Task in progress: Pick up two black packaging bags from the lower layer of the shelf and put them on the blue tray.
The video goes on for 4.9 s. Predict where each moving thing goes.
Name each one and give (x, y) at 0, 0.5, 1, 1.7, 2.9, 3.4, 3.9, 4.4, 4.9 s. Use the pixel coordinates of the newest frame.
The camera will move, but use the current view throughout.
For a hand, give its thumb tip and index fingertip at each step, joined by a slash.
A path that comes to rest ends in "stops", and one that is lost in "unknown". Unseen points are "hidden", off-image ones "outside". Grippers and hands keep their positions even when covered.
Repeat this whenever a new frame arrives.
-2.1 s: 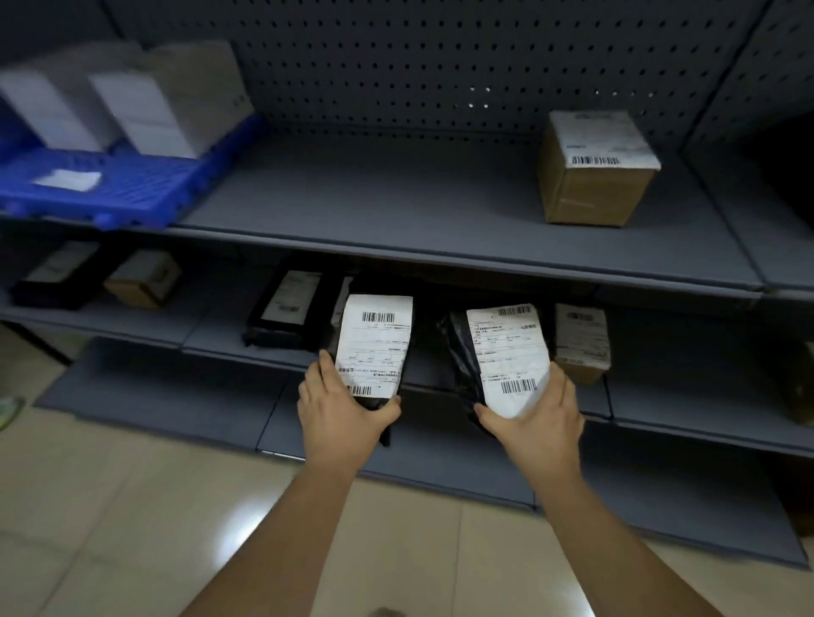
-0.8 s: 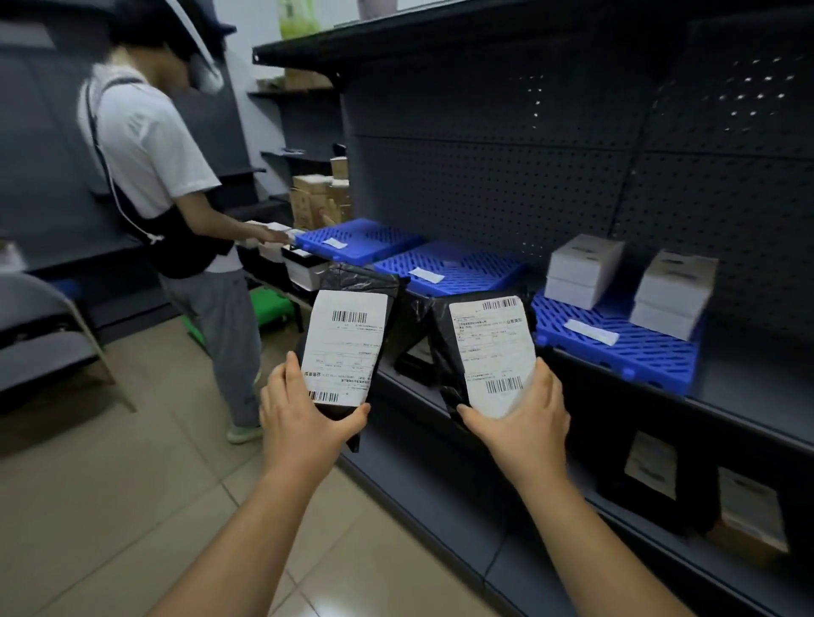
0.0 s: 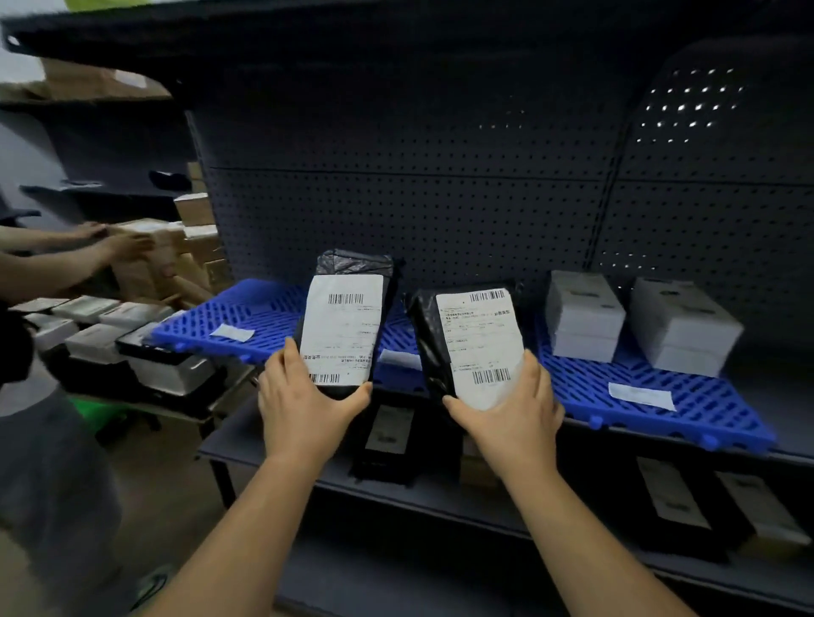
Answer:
black packaging bag with white label: (345, 324) (373, 277) (384, 299) (388, 297) (390, 308) stops
black packaging bag with white label: (473, 343) (463, 288) (454, 306) (456, 300) (463, 311) stops
left hand: (367, 382)/(283, 336) (388, 301)/(332, 279) (403, 312)/(350, 296) (402, 310)/(354, 290) (466, 553)/(475, 469) (685, 597)/(663, 526) (659, 549)/(623, 513) (632, 523)/(597, 499) (606, 533)/(568, 509)
right hand: (444, 398)/(524, 346) (435, 308)/(499, 293) (425, 312)/(495, 302) (426, 304)/(490, 297) (529, 585)/(575, 522) outside/(789, 600) (702, 577)/(731, 557) (652, 518)/(711, 509) (650, 546)/(699, 537)

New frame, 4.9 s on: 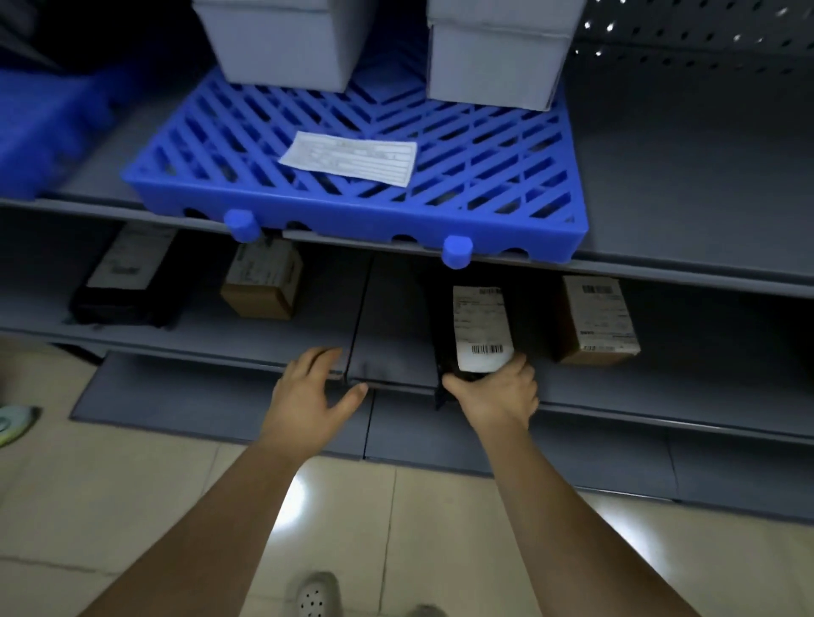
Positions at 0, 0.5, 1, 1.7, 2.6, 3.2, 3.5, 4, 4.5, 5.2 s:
black packaging bag with white label: (478, 333) (297, 290) (235, 286) (135, 325) outside outside outside outside outside outside
black packaging bag with white label: (131, 270) (131, 270) (135, 266) outside outside outside outside outside outside outside
left hand: (362, 381)/(340, 349) (153, 338)/(114, 307) (149, 299)/(87, 263) outside unknown
right hand: (441, 379)/(512, 360) (248, 343)/(337, 314) (179, 316)/(274, 289) (59, 410)/(179, 350) unknown

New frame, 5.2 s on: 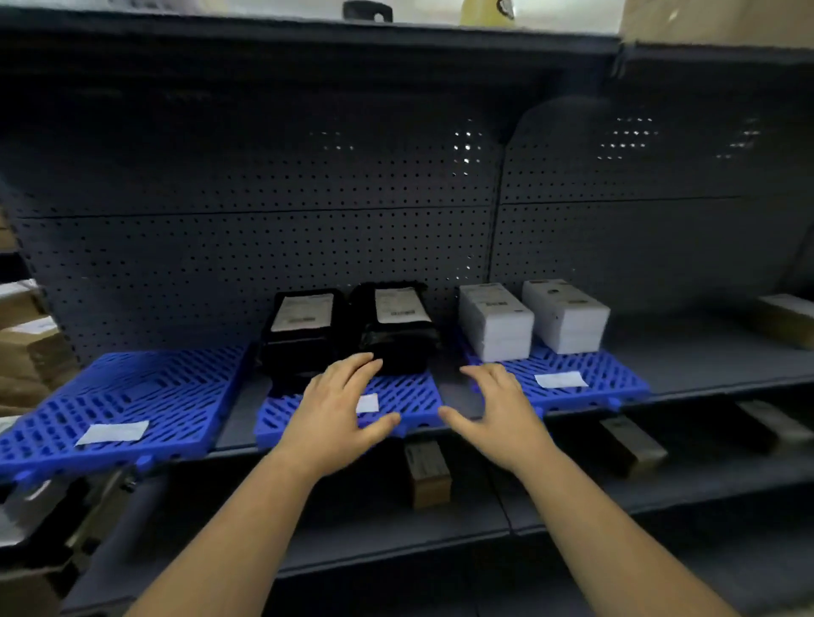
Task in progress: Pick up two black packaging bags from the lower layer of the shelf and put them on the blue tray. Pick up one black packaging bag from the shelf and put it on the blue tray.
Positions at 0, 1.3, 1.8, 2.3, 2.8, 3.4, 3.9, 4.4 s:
black packaging bag with white label: hidden outside outside outside outside outside (708, 379) (500, 409)
left hand: (398, 412)/(379, 355) outside outside outside outside outside (804, 477)/(711, 455) (543, 528)/(441, 513)
right hand: (440, 404)/(461, 366) outside outside outside outside outside (744, 428)/(693, 350) (530, 466)/(494, 376)

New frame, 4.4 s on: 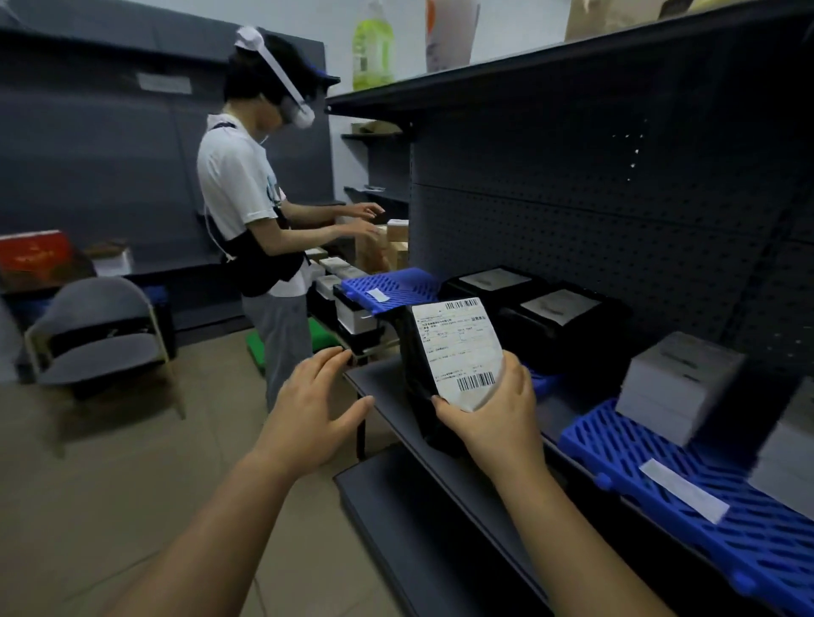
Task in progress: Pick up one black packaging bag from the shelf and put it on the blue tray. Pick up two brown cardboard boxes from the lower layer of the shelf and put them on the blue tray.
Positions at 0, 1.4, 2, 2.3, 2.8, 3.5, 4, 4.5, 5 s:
black packaging bag with white label: (450, 359) (561, 277) (570, 277) (577, 275) (565, 270) (568, 281) stops
left hand: (371, 396)/(350, 350) (463, 281)/(475, 258) (470, 277)/(486, 258) (467, 276)/(482, 257) (442, 284)/(457, 263) (387, 391)/(424, 365) outside unknown
right hand: (433, 403)/(495, 355) (512, 265)/(586, 271) (530, 270)/(574, 265) (536, 270)/(580, 265) (520, 271)/(571, 261) (421, 429)/(470, 422) outside unknown

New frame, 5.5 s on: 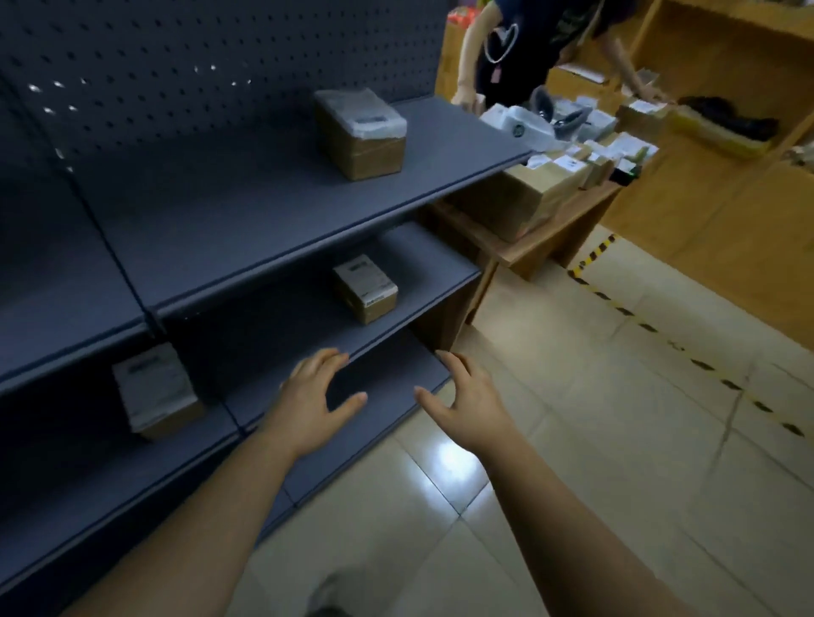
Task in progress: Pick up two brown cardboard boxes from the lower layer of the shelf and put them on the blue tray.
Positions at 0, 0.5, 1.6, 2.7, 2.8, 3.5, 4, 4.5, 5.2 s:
small brown cardboard box with white label: (365, 288) (365, 288) (310, 324) (113, 523) outside hidden hidden hidden hidden
small brown cardboard box with white label: (158, 389) (158, 389) (158, 389) outside outside hidden hidden hidden hidden
left hand: (362, 392)/(347, 353) (362, 335)/(334, 319) (226, 393)/(136, 412) outside outside unknown
right hand: (416, 385)/(438, 347) (389, 315)/(404, 290) (309, 362)/(332, 319) outside/(149, 467) outside unknown

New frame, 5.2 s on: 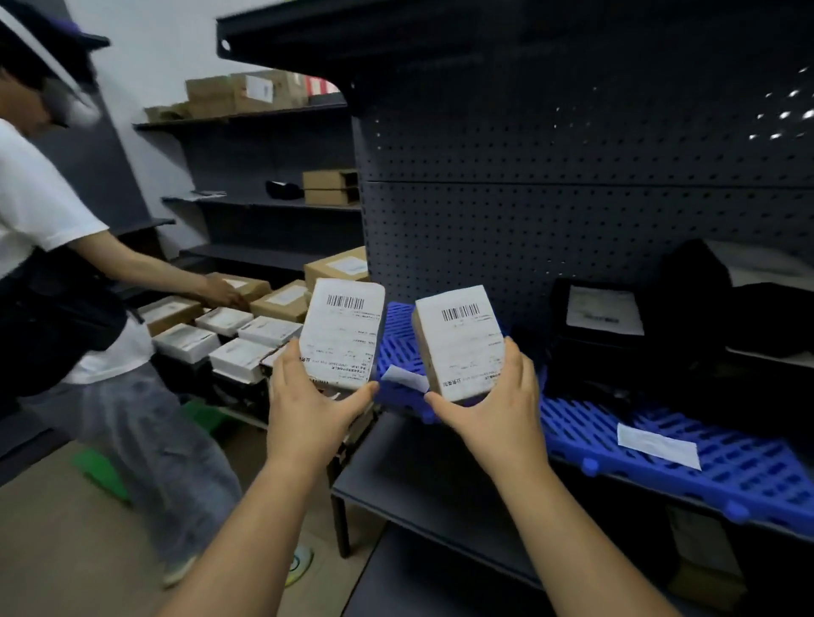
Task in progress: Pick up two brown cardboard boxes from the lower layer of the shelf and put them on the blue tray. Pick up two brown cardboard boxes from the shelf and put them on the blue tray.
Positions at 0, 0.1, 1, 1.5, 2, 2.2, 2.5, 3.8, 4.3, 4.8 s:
small brown cardboard box with white label: (459, 342) (463, 333) (453, 317) (465, 304) (469, 301) (469, 301) (460, 300) hidden hidden hidden
small brown cardboard box with white label: (342, 333) (349, 318) (376, 301) (390, 289) (395, 287) (396, 286) (383, 286) hidden hidden hidden
left hand: (374, 384)/(304, 333) (378, 365)/(317, 318) (395, 318)/(364, 298) (407, 302)/(380, 290) (411, 300)/(387, 288) (413, 299)/(385, 287) (391, 300)/(368, 273) unknown
right hand: (428, 396)/(508, 333) (431, 383)/(511, 326) (417, 324)/(500, 316) (437, 315)/(492, 310) (441, 313)/(494, 309) (441, 313)/(496, 307) (437, 312)/(496, 295) unknown

